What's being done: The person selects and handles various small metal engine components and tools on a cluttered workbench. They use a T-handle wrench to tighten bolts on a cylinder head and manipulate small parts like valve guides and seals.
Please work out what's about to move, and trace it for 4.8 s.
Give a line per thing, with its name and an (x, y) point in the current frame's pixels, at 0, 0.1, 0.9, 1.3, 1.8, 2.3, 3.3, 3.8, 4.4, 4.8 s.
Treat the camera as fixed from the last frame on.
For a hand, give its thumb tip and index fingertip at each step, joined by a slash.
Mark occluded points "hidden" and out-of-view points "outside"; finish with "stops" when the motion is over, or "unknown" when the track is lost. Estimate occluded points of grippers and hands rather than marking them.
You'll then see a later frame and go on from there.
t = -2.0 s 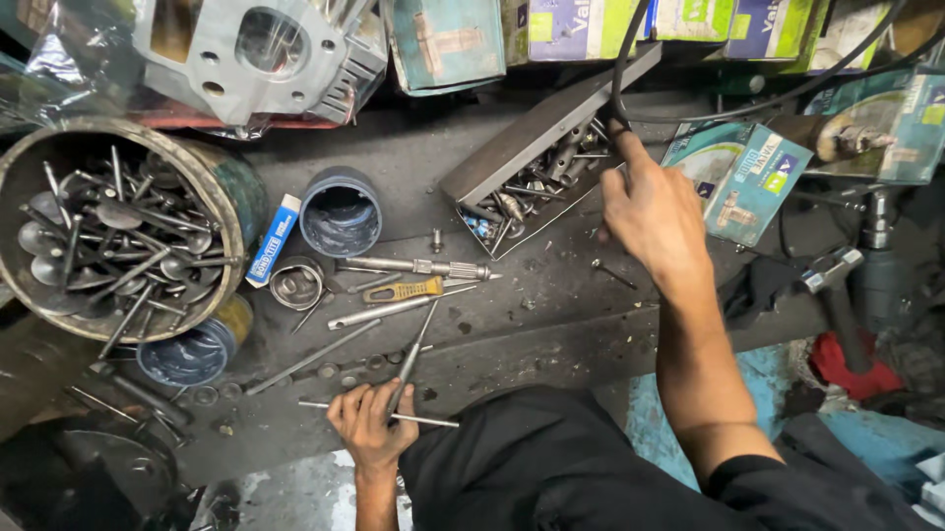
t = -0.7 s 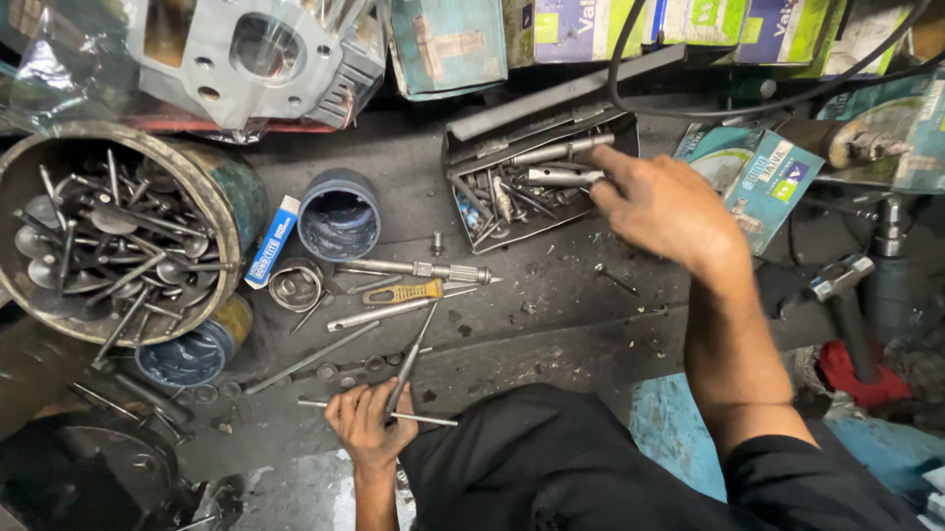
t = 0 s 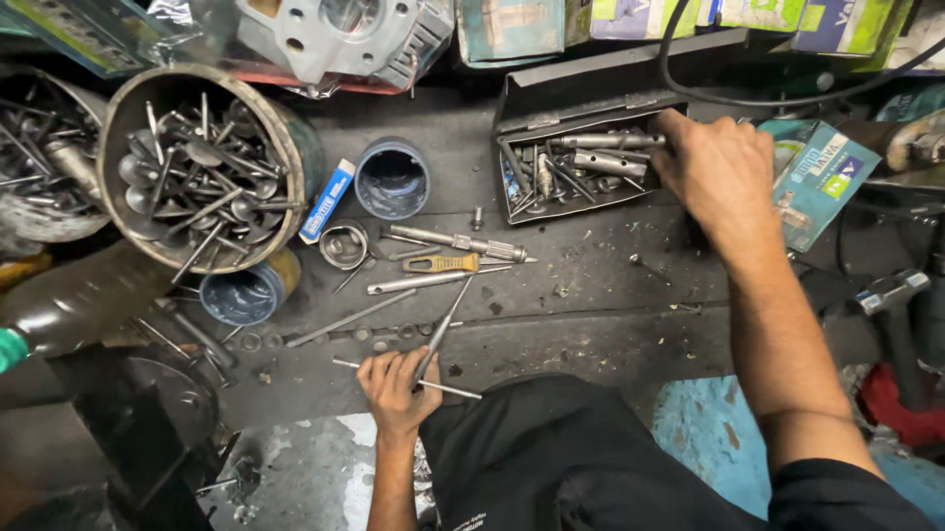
thick steel driver with thin pilot tip: (608, 142) (625, 146) (841, 301) (806, 239) (752, 203) (752, 186) (694, 211) (595, 238) (635, 231) (676, 213)
right hand: (653, 152)/(666, 128) (666, 160)/(675, 139) (798, 236)/(765, 223) (754, 193)/(757, 180) (710, 177)/(729, 185) (713, 156)/(719, 169) (647, 201)/(671, 200) (555, 225)/(569, 216) (578, 215)/(590, 200) (622, 207)/(641, 201)

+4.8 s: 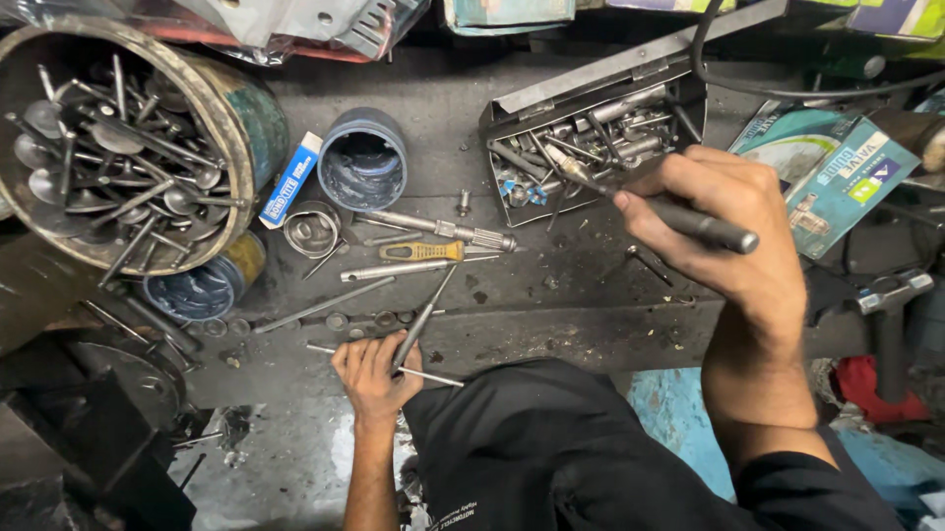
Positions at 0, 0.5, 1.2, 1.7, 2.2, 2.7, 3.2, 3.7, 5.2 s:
thick steel driver with thin pilot tip: (679, 217) (613, 244) (592, 234) (650, 227) (705, 165) (612, 225) (652, 211) (662, 217) (724, 214)
right hand: (620, 210)/(643, 205) (560, 238)/(586, 221) (550, 219)/(567, 208) (597, 207)/(624, 211) (683, 179)/(688, 140) (581, 203)/(598, 208) (619, 180)/(643, 211) (649, 174)/(659, 213) (744, 180)/(727, 206)

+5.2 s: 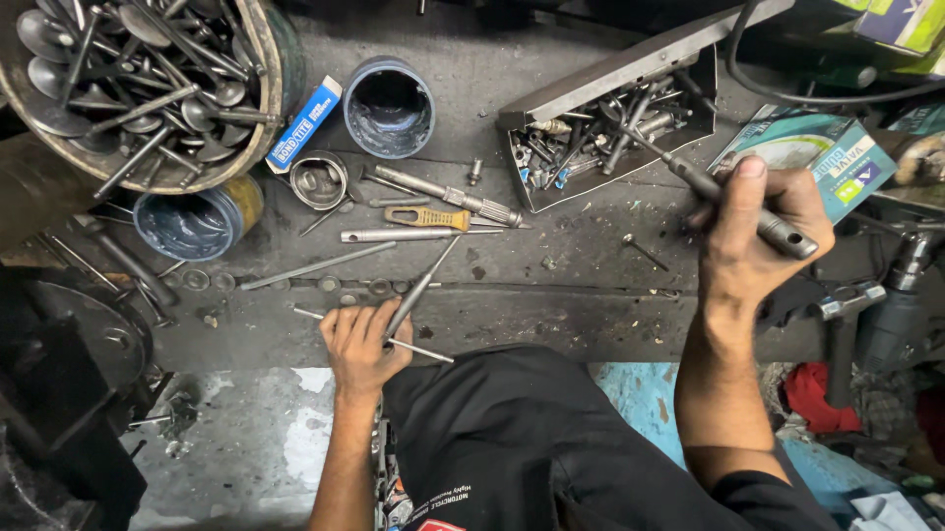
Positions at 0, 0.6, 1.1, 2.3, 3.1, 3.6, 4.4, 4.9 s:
thick steel driver with thin pilot tip: (731, 202) (739, 213) (739, 201) (703, 222) (677, 173) (690, 133) (698, 112) (698, 112)
small blue valve seal: hidden hidden hidden hidden hidden hidden (533, 181) (574, 162)
right hand: (754, 169)/(734, 195) (757, 174)/(742, 208) (705, 163)/(708, 197) (690, 177)/(696, 210) (722, 145)/(719, 181) (725, 114)/(749, 112) (543, 179)/(593, 169) (590, 180)/(588, 160)

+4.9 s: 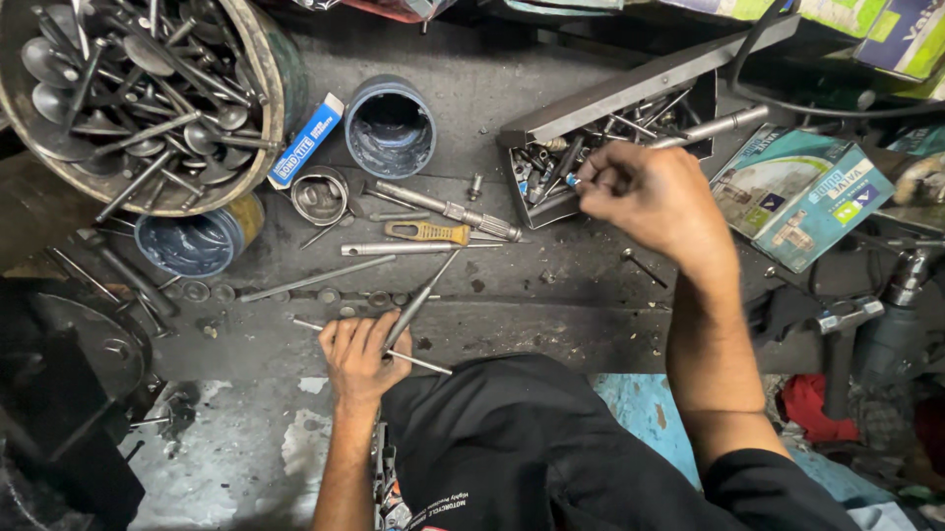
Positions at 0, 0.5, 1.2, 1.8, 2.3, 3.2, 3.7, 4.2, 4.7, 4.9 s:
steel T-handle wrench: (403, 320) (403, 320) (405, 315) (405, 315) (405, 317) (402, 317) (402, 314) (405, 309) (410, 332) (407, 339)
small blue valve seal: (573, 180) (584, 143) (584, 143) (584, 143) (584, 143) (600, 201) (609, 234) (665, 281) (619, 212) hidden
small blue valve seal: (523, 187) (554, 180) (602, 170) (599, 171) (597, 172) hidden hidden hidden hidden hidden
left hand: (398, 327)/(393, 311) (399, 327)/(394, 311) (402, 324)/(395, 307) (401, 327)/(394, 308) (399, 326)/(394, 310) (398, 325)/(393, 311) (399, 319)/(392, 306) (409, 317)/(398, 302) (420, 334)/(406, 321) (419, 338)/(405, 325)
right hand: (589, 197)/(587, 177) (540, 206)/(531, 183) (617, 166)/(619, 160) (539, 188)/(554, 170) (674, 152)/(685, 139) (587, 166)/(594, 134) (626, 240)/(627, 218) (674, 278)/(671, 252) (625, 211)/(632, 188) (559, 205)/(554, 186)

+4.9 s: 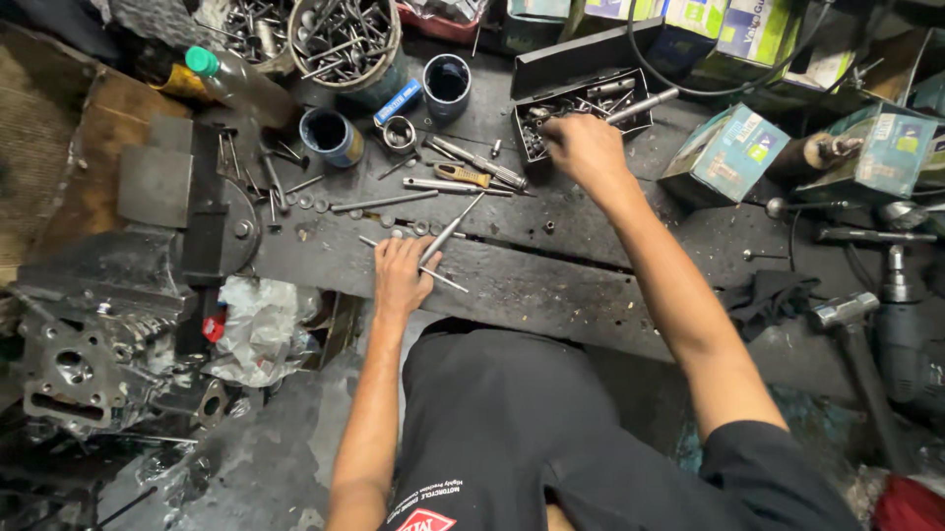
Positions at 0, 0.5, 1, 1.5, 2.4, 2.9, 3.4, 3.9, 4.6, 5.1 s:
steel T-handle wrench: (436, 243) (434, 243) (435, 241) (432, 241) (415, 242) (411, 247) (433, 237) (431, 257) (419, 320) (414, 354)
small dark round cutter head: hidden hidden hidden hidden hidden hidden hidden (590, 195) (507, 229) (489, 268)
left hand: (444, 246)/(435, 229) (442, 245)/(432, 227) (440, 246)/(432, 228) (438, 246)/(431, 229) (431, 246)/(415, 223) (424, 247)/(413, 226) (440, 247)/(430, 229) (435, 268)/(426, 251) (427, 337)/(412, 312) (413, 383)/(396, 355)
right hand: (542, 134)/(539, 122) (540, 146)/(532, 137) (547, 144)/(540, 134) (546, 154)/(521, 137) (543, 139)/(545, 133) (532, 125)/(539, 120) (548, 110)/(556, 93) (582, 182)/(583, 176) (511, 228)/(499, 214) (495, 274)/(497, 259)

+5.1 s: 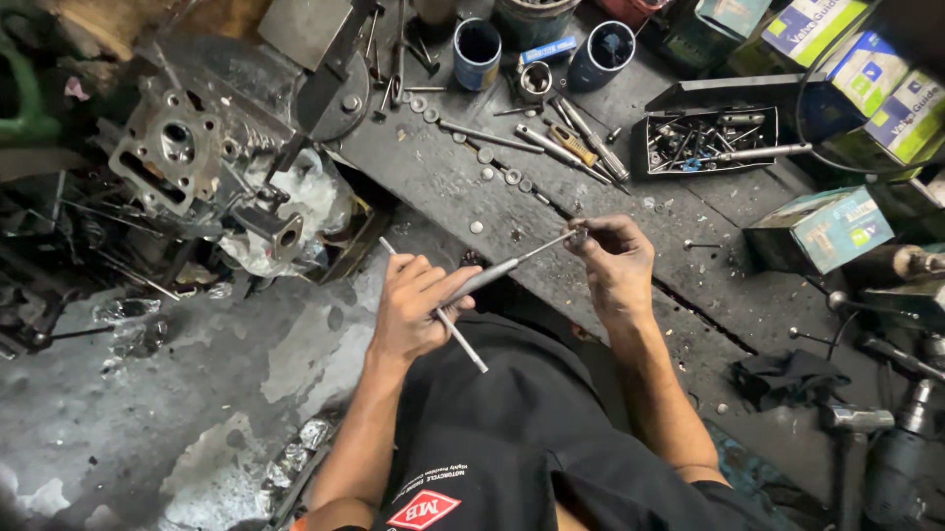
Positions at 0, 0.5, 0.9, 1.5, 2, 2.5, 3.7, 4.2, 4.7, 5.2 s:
steel T-handle wrench: (481, 279) (430, 337) (354, 372) (171, 420) (155, 403) (162, 366) (164, 365) (155, 377) (177, 385) (200, 371)
small dark round cutter head: (577, 233) (522, 284) (370, 377) (219, 400) (219, 380) (235, 337) (229, 354) (214, 369) (230, 393) (252, 377)
left hand: (476, 302)/(477, 267) (426, 361)/(419, 338) (360, 363)/(367, 357) (181, 421)/(179, 411) (153, 406)/(147, 396) (139, 378)/(134, 368) (96, 330)/(132, 352) (93, 342)/(130, 364) (133, 338)/(156, 357) (158, 324)/(173, 350)
right hand: (582, 240)/(587, 228) (524, 295)/(529, 281) (383, 382)/(373, 377) (209, 390)/(230, 392) (215, 350)/(240, 387) (230, 309)/(261, 356) (226, 350)/(241, 354) (219, 365)/(221, 360) (225, 390)/(241, 386) (247, 389)/(251, 370)

